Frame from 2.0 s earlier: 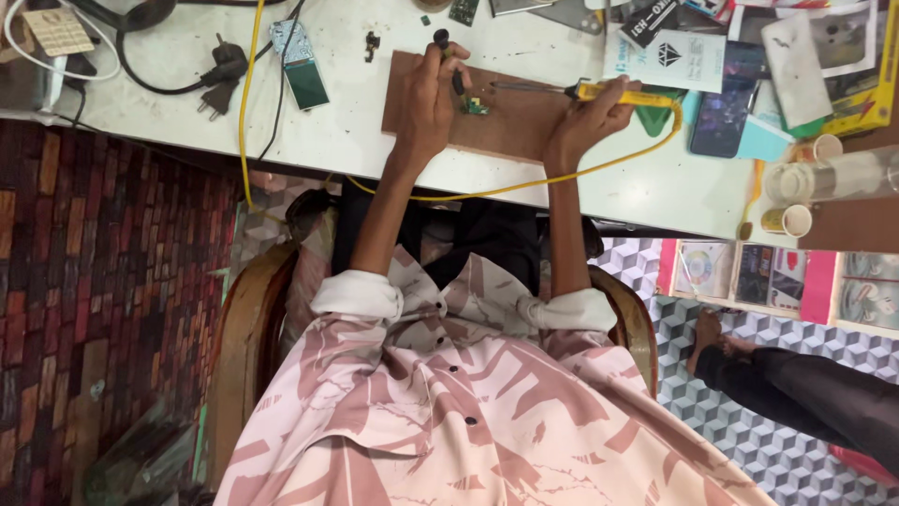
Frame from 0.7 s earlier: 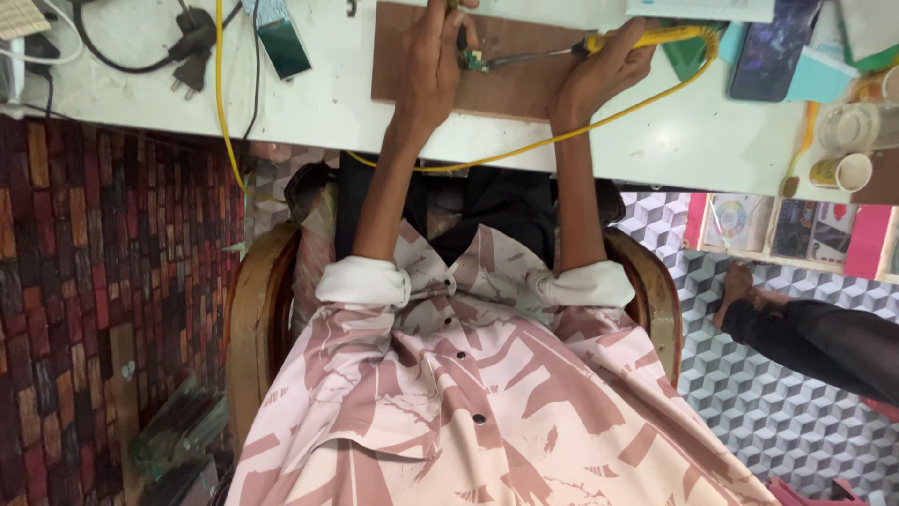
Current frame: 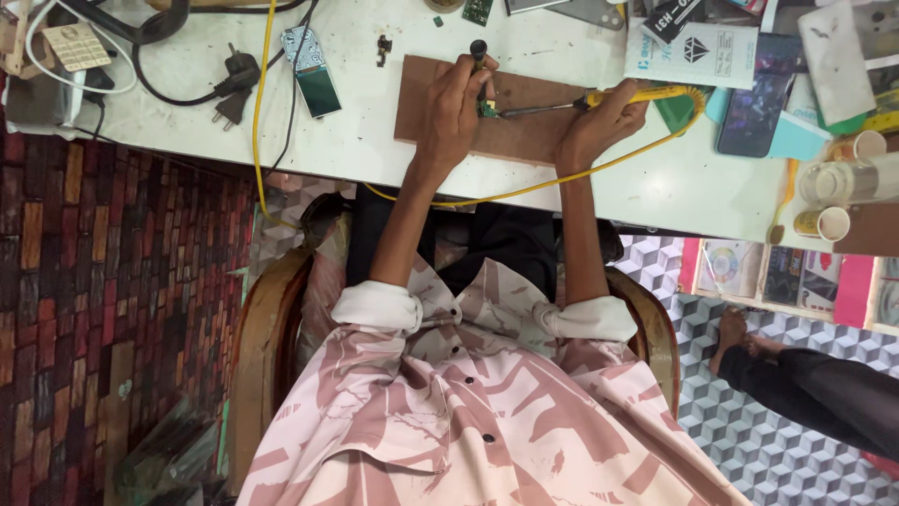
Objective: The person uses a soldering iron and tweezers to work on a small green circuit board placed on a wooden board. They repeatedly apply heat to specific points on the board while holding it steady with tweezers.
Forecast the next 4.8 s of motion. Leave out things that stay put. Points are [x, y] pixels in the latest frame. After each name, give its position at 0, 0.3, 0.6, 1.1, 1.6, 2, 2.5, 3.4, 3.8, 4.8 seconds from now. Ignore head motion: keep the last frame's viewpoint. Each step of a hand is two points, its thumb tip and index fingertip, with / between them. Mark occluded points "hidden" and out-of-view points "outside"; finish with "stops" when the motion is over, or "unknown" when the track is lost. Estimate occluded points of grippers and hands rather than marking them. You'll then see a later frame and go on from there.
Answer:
yellow soldering iron: [597, 98] [598, 102] [601, 99] [591, 87] [587, 64] [595, 109] [593, 110] [589, 107] [562, 87] [548, 65]
left hand: [485, 69]/[495, 69] [485, 69]/[495, 70] [484, 67]/[494, 67] [473, 68]/[484, 63] [475, 70]/[482, 70] [471, 63]/[481, 66] [474, 65]/[483, 68] [473, 65]/[483, 67] [472, 74]/[482, 75] [466, 72]/[475, 73]
right hand: [634, 83]/[612, 104] [635, 84]/[614, 104] [639, 82]/[616, 102] [628, 62]/[609, 81] [620, 40]/[601, 61] [643, 96]/[614, 103] [634, 100]/[605, 107] [628, 91]/[602, 101] [577, 68]/[573, 73] [527, 68]/[547, 65]

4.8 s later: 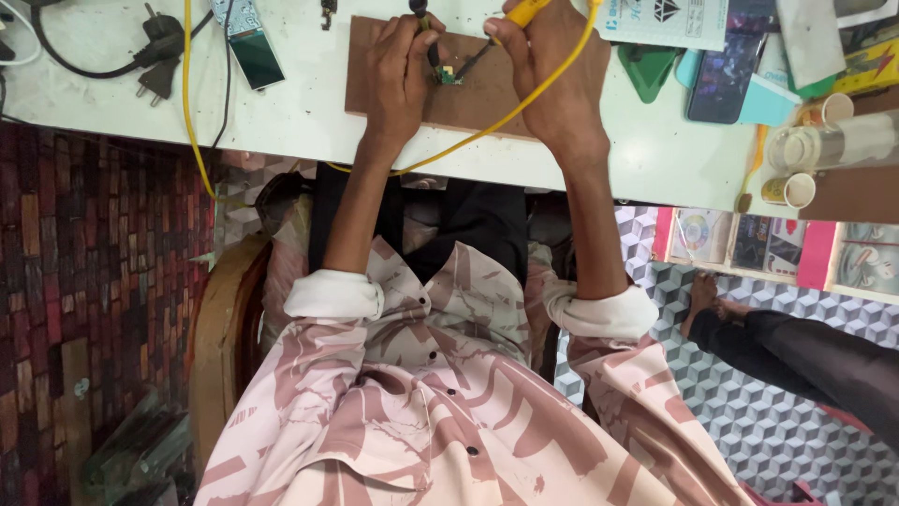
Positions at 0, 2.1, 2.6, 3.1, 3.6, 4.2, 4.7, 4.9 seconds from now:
yellow soldering iron: [520, 15] [569, 33] [573, 50] [579, 44] [583, 45] [545, 51] [536, 42] [535, 41]
black precision screwdriver: [428, 37] [445, 63] stops
white packet with diamond logo: [662, 15] [662, 15] outside outside [656, 9] stops
right hand: [495, 19]/[519, 16] [549, 39]/[562, 45] [557, 43]/[575, 35] [565, 40]/[578, 37] [562, 35]/[585, 40] [522, 41]/[539, 58] [509, 39]/[551, 34] [511, 35]/[550, 36]

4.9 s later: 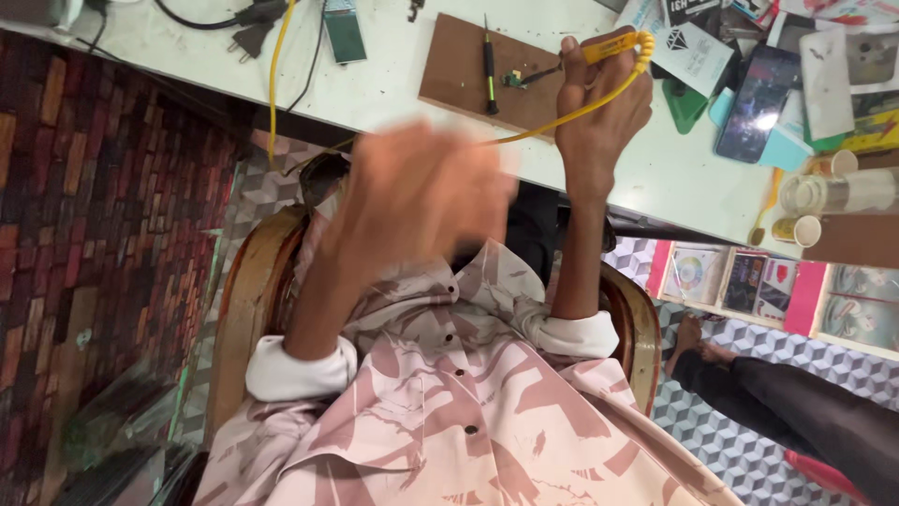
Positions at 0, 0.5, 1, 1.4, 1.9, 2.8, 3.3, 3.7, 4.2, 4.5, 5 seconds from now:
yellow soldering iron: [590, 53] [605, 48] [604, 60] [604, 55] [609, 53] [621, 2] outside outside outside outside [655, 60]
black precision screwdriver: [489, 67] [490, 57] [488, 51] [487, 47] [502, 43] [518, 47] [522, 53] [526, 60] [496, 60] [488, 59] [496, 45]
left hand: [455, 158]/[496, 134] [472, 104]/[497, 98] [473, 35]/[478, 25] [497, 22]/[505, 21] [519, 13]/[527, 10] [527, 38]/outside [536, 44]/outside [518, 53]/outside [507, 46]/[515, 3] [501, 42]/[507, 0] [504, 30]/outside
right hand: [570, 45]/[604, 51] [587, 35]/[604, 58] [583, 60]/[609, 68] [582, 48]/[608, 63] [589, 36]/[603, 59] [640, 1]/outside outside outside outside outside [691, 63]/[659, 61]

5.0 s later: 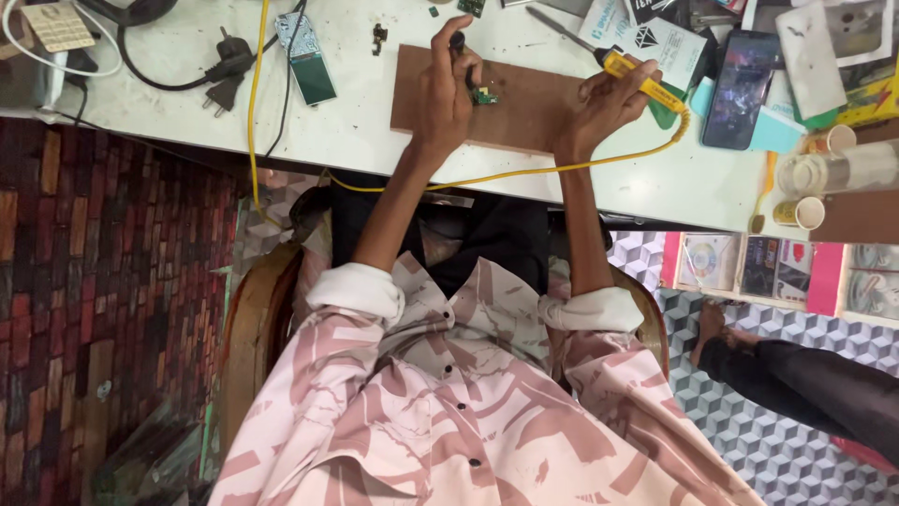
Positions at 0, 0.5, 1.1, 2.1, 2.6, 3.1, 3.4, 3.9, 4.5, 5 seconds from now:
yellow soldering iron: [618, 65] [595, 91] [593, 90] [586, 84] hidden hidden hidden [614, 61] [559, 115] [546, 103]
black precision screwdriver: [465, 65] [467, 68] [482, 80] [476, 66] [475, 60] [474, 54] [469, 54] [451, 68] [453, 69] [462, 70]
small green circuit board: [483, 97] [483, 97] [483, 97] [480, 94] [482, 90] [479, 93] [477, 94] [473, 98] [473, 81] [470, 85]
left hand: [464, 55]/[468, 15] [469, 54]/[470, 22] [480, 63]/[484, 68] [477, 70]/[477, 23] [475, 75]/[478, 29] [475, 67]/[461, 17] [465, 66]/[459, 22] [447, 54]/[440, 23] [459, 67]/[453, 50] [471, 68]/[467, 54]
right hand: [653, 65]/[623, 65] [633, 80]/[607, 94] [629, 75]/[600, 96] [628, 70]/[604, 98] unknown

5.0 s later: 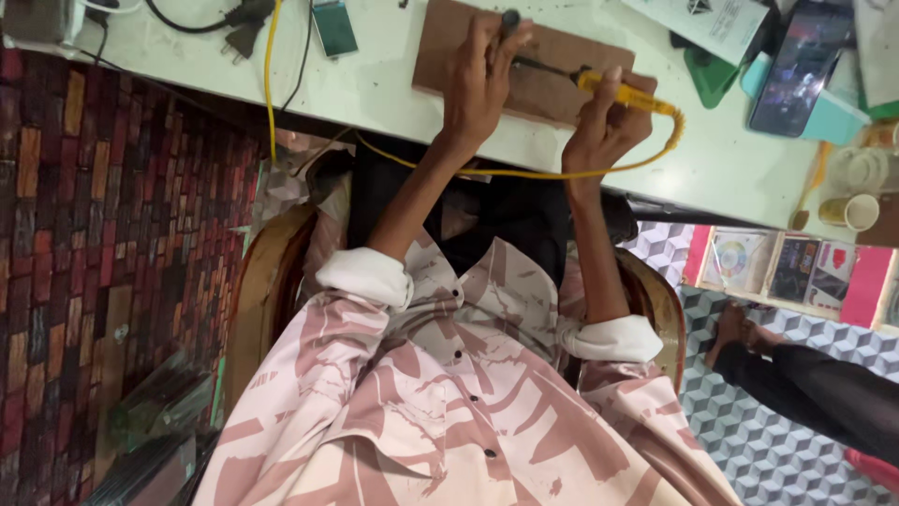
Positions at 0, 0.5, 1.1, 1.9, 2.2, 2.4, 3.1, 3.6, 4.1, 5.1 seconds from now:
yellow soldering iron: [593, 82] [589, 77] [586, 78] outside outside outside outside [653, 60] [640, 51] [619, 19]
left hand: [513, 36]/[510, 21] [482, 8]/outside [496, 16]/outside [511, 31]/[511, 22] [511, 27]/[513, 18] [508, 26]/[510, 17] [503, 24]/[503, 10] [510, 44]/[510, 31] [519, 37]/[519, 27] [530, 43]/[521, 34]
right hand: [614, 75]/[603, 81] [610, 62]/[600, 83] [605, 67]/[596, 82] outside outside outside outside [687, 57]/[668, 55] [684, 38]/[671, 30] outside

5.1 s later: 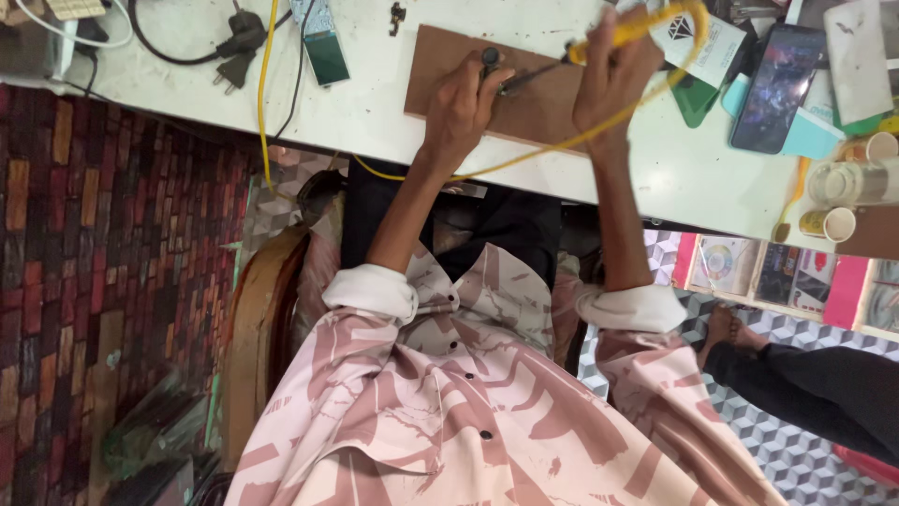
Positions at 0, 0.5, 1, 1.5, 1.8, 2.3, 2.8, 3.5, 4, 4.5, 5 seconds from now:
yellow soldering iron: [583, 52] [552, 37] [560, 53] [560, 53] [558, 52] [565, 53] [572, 67] outside outside outside [628, 34]
black precision screwdriver: [489, 67] [467, 53] [488, 50] [500, 52] [504, 57] [494, 51] [490, 55] [472, 50] [459, 49] [453, 43] [469, 47]
small green circuit board: [490, 89] [487, 89] [493, 98] [492, 95] [497, 92] [491, 90] [494, 84] [498, 71] stops
left hand: [501, 74]/[492, 65] [475, 51]/[477, 41] [492, 43]/[500, 27] [498, 56]/[506, 31] [495, 62]/[502, 43] [490, 58]/[495, 30] [480, 59]/[492, 45] [465, 58]/[477, 45] [458, 48]/[472, 46] [452, 34]/[463, 31] [461, 42]/[477, 37]
right hand: [603, 31]/[596, 32] [548, 17]/[577, 37] [554, 35]/[571, 36] [549, 50]/[559, 45] [545, 38]/[560, 43] [538, 59]/[553, 57] [557, 74]/[564, 72] outside outside outside [653, 46]/[638, 27]

